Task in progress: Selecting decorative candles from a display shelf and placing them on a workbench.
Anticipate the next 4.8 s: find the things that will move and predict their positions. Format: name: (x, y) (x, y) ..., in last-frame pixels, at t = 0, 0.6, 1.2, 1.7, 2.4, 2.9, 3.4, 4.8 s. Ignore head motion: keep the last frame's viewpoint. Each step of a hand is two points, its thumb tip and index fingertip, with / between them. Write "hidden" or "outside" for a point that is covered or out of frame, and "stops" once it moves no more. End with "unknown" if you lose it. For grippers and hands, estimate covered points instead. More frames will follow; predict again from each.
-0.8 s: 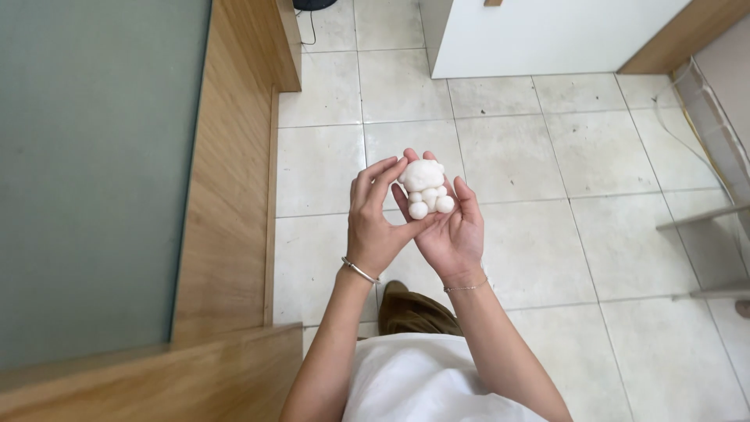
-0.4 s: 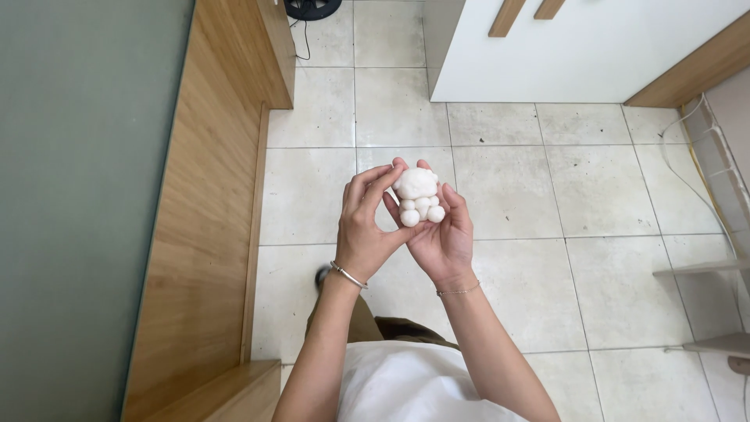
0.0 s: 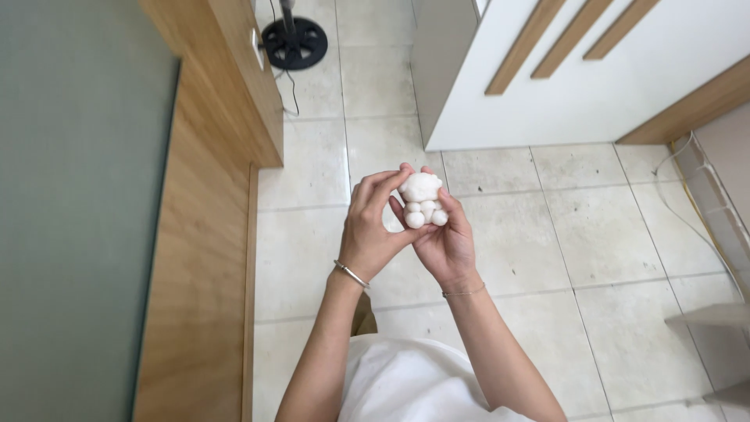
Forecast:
white teddy bear candle: (423, 200) outside outside outside outside outside outside outside
left hand: (432, 228)/(407, 170) (393, 14)/outside outside outside outside outside outside outside
right hand: (443, 189)/(423, 167) outside outside outside outside outside outside outside

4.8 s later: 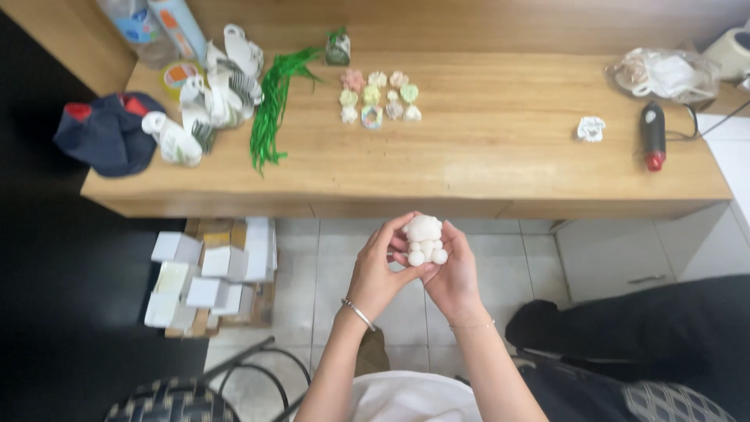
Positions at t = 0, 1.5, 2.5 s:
white teddy bear candle: (424, 240) (353, 142) (351, 149)
left hand: (430, 267)/(415, 216) (360, 158)/(345, 133) (353, 158)/(345, 140)
right hand: (447, 222)/(414, 216) (358, 144)/(360, 134) (357, 156)/(359, 146)

